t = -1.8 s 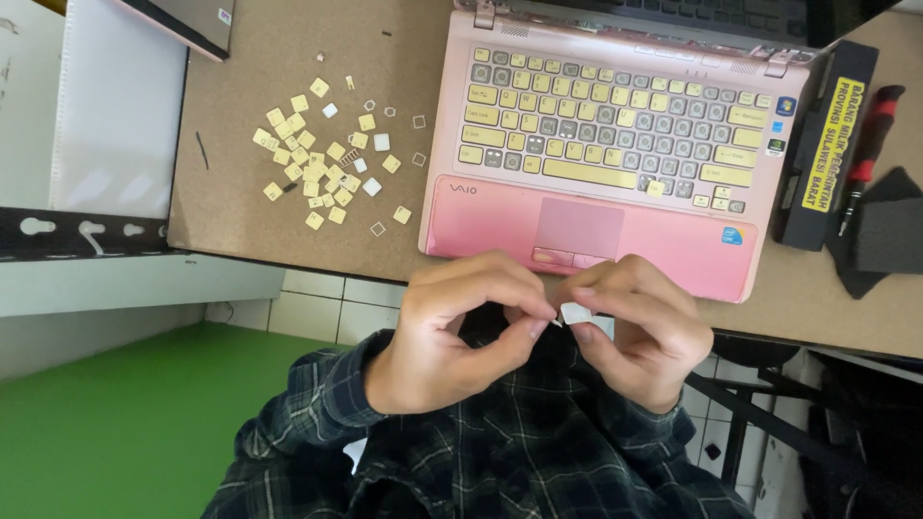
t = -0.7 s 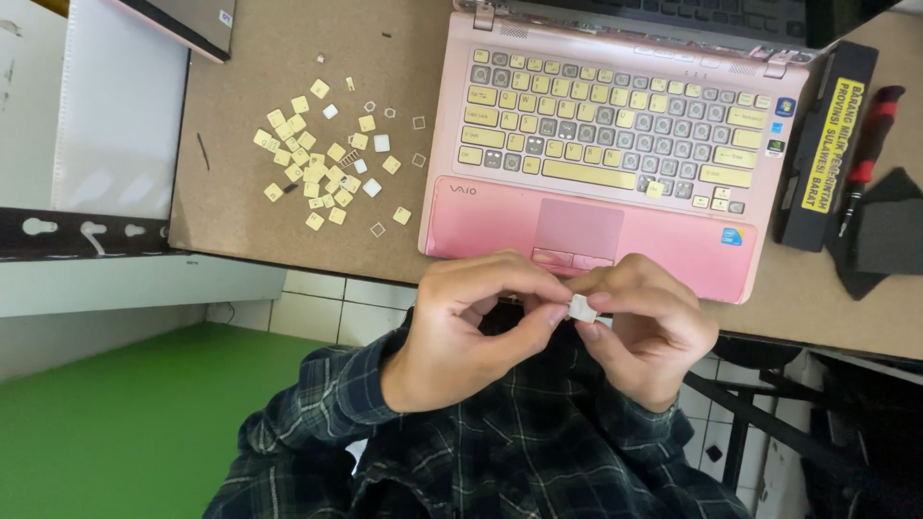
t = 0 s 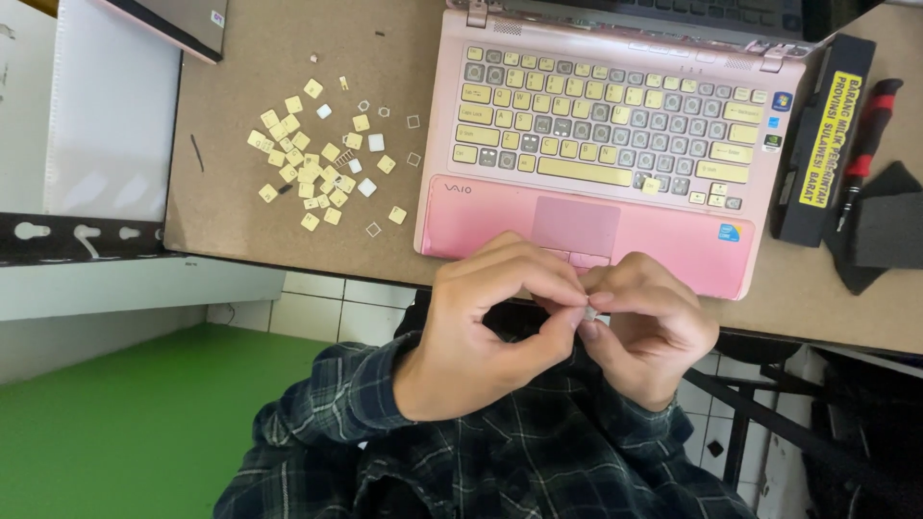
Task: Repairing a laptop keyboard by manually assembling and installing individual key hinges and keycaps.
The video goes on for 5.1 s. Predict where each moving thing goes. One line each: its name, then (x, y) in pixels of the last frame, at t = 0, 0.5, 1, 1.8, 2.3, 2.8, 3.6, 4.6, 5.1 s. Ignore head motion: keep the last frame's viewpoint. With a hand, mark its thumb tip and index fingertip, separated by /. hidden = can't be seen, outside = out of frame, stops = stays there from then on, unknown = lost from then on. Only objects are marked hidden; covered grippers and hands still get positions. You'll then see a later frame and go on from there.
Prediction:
pale yellow keycap with white underside: (590, 313) (581, 296) (588, 300) (594, 308) (590, 306) (586, 305) (589, 290) (591, 312) (611, 314)
left hand: (581, 305)/(579, 308) (584, 303)/(567, 287) (592, 309)/(555, 282) (590, 313)/(568, 292) (582, 309)/(558, 284) (587, 310)/(562, 276) (584, 293)/(583, 262) (582, 313)/(584, 291) (595, 311)/(604, 311)
right hand: (581, 315)/(595, 302) (581, 312)/(594, 295) (594, 306)/(601, 294) (600, 309)/(618, 290) (592, 307)/(623, 279) (588, 304)/(594, 300) (589, 291)/(600, 264) (593, 320)/(601, 301) (605, 321)/(618, 305)

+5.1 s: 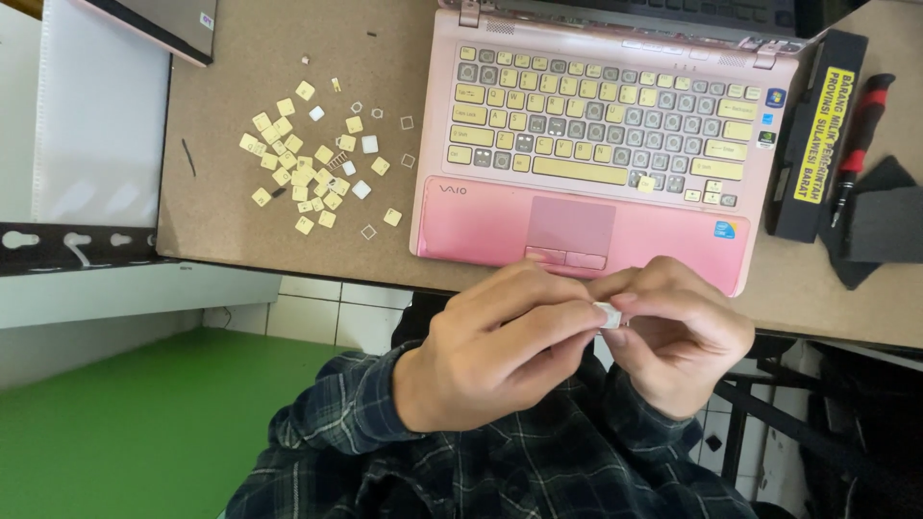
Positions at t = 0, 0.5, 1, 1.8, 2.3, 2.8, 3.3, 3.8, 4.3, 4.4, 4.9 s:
pale yellow keycap with white underside: (607, 316) (604, 319) (585, 322) (575, 296) (581, 295) (585, 290) (583, 283) (581, 257) (591, 272) (599, 272) (602, 263)
left hand: (590, 313)/(600, 313) (593, 312)/(597, 317) (578, 322)/(573, 296) (577, 303)/(557, 280) (575, 297)/(575, 299) (580, 301)/(587, 284) (592, 302)/(590, 284) (592, 265)/(590, 233) (589, 263)/(598, 253) (595, 261)/(598, 262) (580, 269)/(587, 250)
right hand: (601, 322)/(614, 305) (597, 324)/(612, 308) (583, 328)/(592, 311) (580, 292)/(581, 291) (592, 296)/(592, 281) (587, 286)/(591, 282) (591, 283)/(590, 275) (590, 261)/(591, 247) (594, 272)/(600, 259) (599, 271)/(600, 267) (602, 258)/(605, 257)

